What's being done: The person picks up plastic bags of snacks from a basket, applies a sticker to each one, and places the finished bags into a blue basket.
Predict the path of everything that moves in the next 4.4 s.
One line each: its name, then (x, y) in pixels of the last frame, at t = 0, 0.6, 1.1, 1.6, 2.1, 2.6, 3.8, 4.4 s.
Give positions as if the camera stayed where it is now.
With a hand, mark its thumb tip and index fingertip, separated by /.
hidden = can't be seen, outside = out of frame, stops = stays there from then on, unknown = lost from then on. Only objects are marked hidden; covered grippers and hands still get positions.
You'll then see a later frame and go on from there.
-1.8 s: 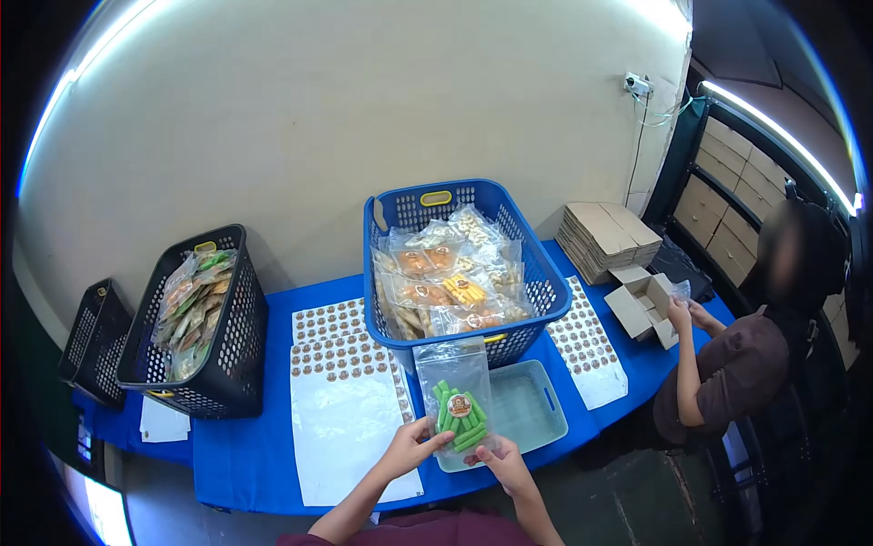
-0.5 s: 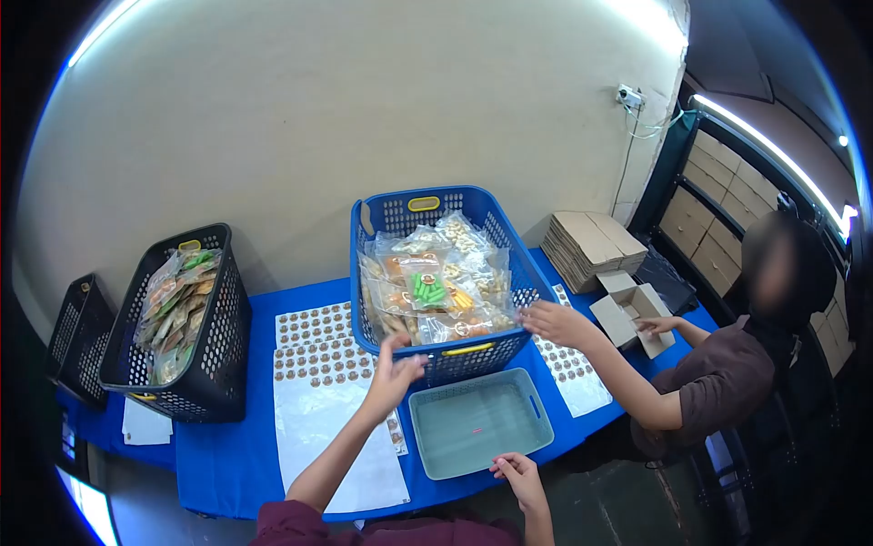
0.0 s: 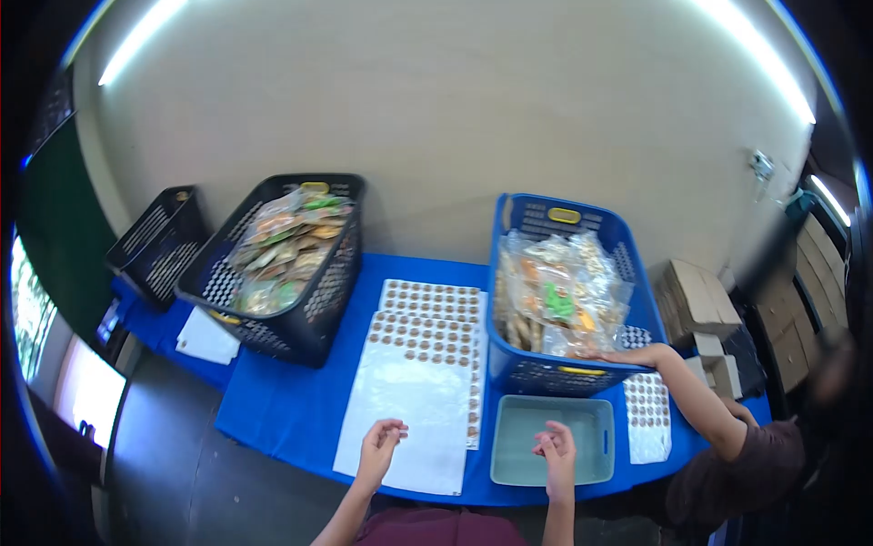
clear bag of pale yellow snacks: hidden (289, 255) (289, 255) (303, 257) (301, 228) (366, 397) (242, 373) (244, 376)
left hand: (397, 429)/(401, 425) (225, 356)/(230, 352) (269, 233)/(274, 232) (288, 262)/(285, 258) (271, 244)/(275, 236) (315, 385)/(330, 387) (242, 382)/(241, 369) (243, 384)/(243, 373)
right hand: (546, 434)/(544, 432) (436, 398)/(433, 397) (458, 439)/(455, 437) (453, 448)/(452, 447) (387, 418)/(402, 407) (390, 416)/(390, 413) (409, 366)/(411, 361) (409, 369)/(410, 357)

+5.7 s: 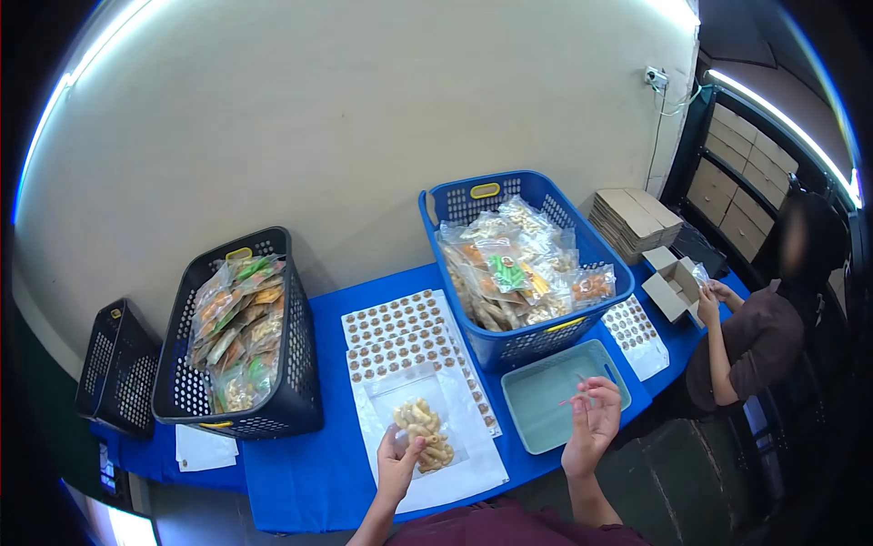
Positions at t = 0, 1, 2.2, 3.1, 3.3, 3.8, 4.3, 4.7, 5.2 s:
clear bag of pale yellow snacks: (417, 426) (551, 381) (543, 367) (556, 389) (573, 391) (589, 404) (586, 408) (578, 407) (508, 417)
round brown sticker: (578, 397) (562, 391) (549, 375) (560, 396) (577, 399) (589, 414) (586, 418) (584, 417) (509, 427)
left hand: (421, 438)/(411, 421) (544, 394)/(536, 376) (545, 383)/(532, 368) (566, 405)/(554, 400) (580, 409)/(567, 398) (593, 419)/(579, 427) (589, 425)/(575, 429) (580, 430)/(569, 424) (503, 422)/(499, 418)
right hand: (578, 401)/(590, 391) (573, 389)/(580, 372) (558, 372)/(574, 347) (563, 383)/(562, 374) (582, 381)/(580, 381) (594, 404)/(598, 398) (592, 412)/(596, 399) (590, 403)/(586, 396) (513, 426)/(514, 405)

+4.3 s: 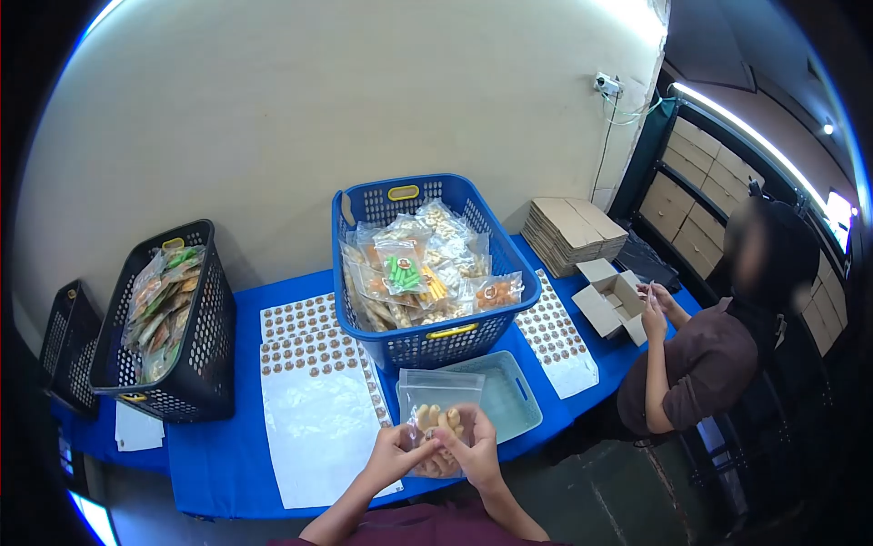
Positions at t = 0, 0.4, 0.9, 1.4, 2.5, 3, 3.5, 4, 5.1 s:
clear bag of pale yellow snacks: (438, 423) (431, 421) (352, 418) (291, 433) (244, 455) (251, 452) (271, 453) (311, 425) (358, 423)
round brown sticker: (432, 434) (434, 432) (351, 429) (289, 439) hidden hidden (272, 461) (308, 432) hidden
left hand: (440, 442)/(428, 444) (431, 446)/(424, 437) (345, 422)/(348, 418) (285, 442)/(287, 426) (243, 464)/(247, 453) (252, 453)/(257, 446) (264, 468)/(272, 457) (297, 428)/(305, 425) (352, 392)/(354, 400)
right hand: (441, 428)/(449, 415) (440, 418)/(441, 410) (352, 428)/(360, 407) (294, 434)/(300, 421) (249, 470)/(258, 456) (250, 468)/(260, 453) (277, 458)/(284, 454) (310, 445)/(321, 424) (391, 434)/(407, 435)

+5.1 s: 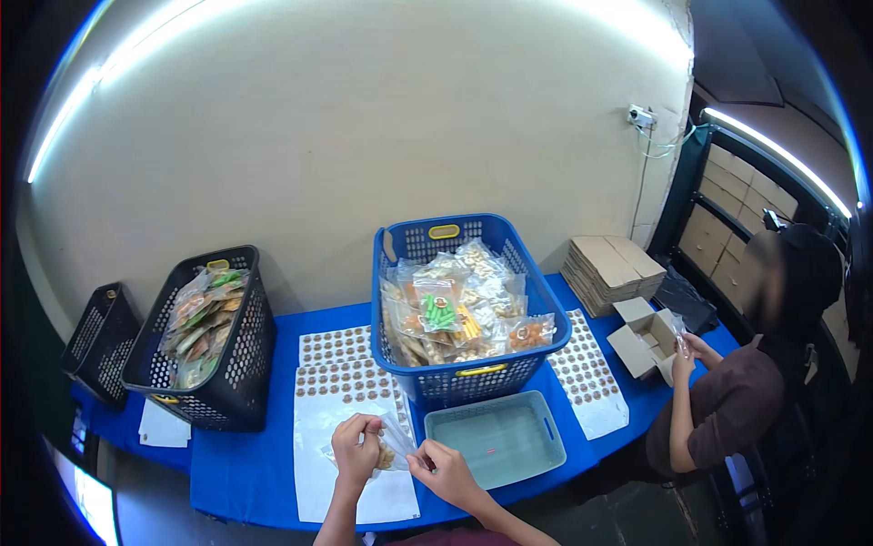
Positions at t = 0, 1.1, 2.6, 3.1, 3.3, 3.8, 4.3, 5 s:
clear bag of pale yellow snacks: (379, 449) (425, 460) (455, 474) (454, 448) (457, 453) (545, 428) (524, 444) (464, 288)
round brown sticker: hidden hidden (460, 472) (453, 454) (449, 457) (550, 439) (523, 453) (475, 293)
left hand: (377, 420)/(377, 428) (433, 461)/(435, 452) (435, 417)/(441, 440) (377, 421)/(419, 404) (421, 442)/(429, 426) (492, 471)/(499, 438) (525, 475)/(519, 476) (476, 329)/(455, 302)
right hand: (409, 462)/(424, 465) (442, 464)/(446, 458) (473, 484)/(463, 472) (484, 469)/(477, 456) (487, 477)/(482, 459) (558, 467)/(554, 454) (541, 493)/(535, 486) (597, 484)/(593, 482)

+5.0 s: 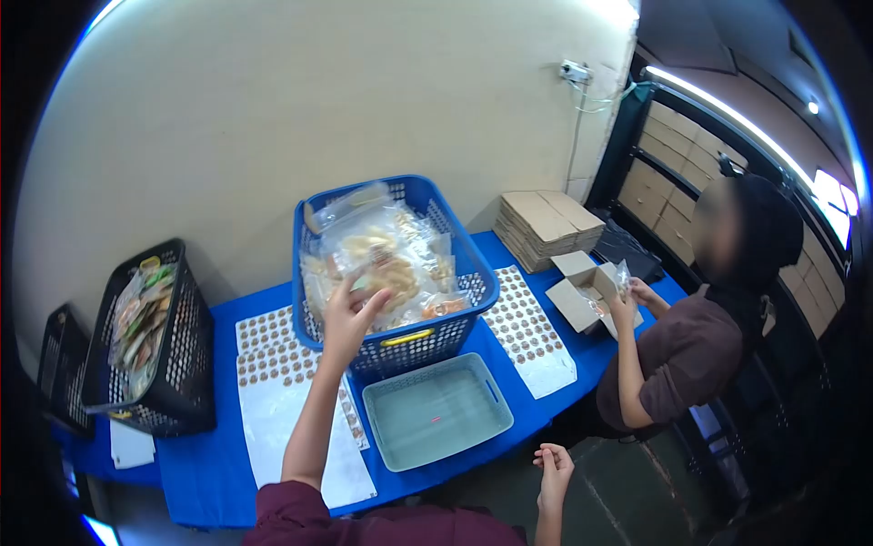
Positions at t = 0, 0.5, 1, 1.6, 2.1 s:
left hand: (384, 295)/(362, 269) (288, 442)/(280, 428) (148, 461)/(147, 454) (100, 352)/(101, 346) (143, 328)/(127, 291)
right hand: (547, 449)/(542, 447) (432, 421)/(427, 423) (322, 393)/(318, 395) (280, 429)/(280, 422) (318, 466)/(323, 461)

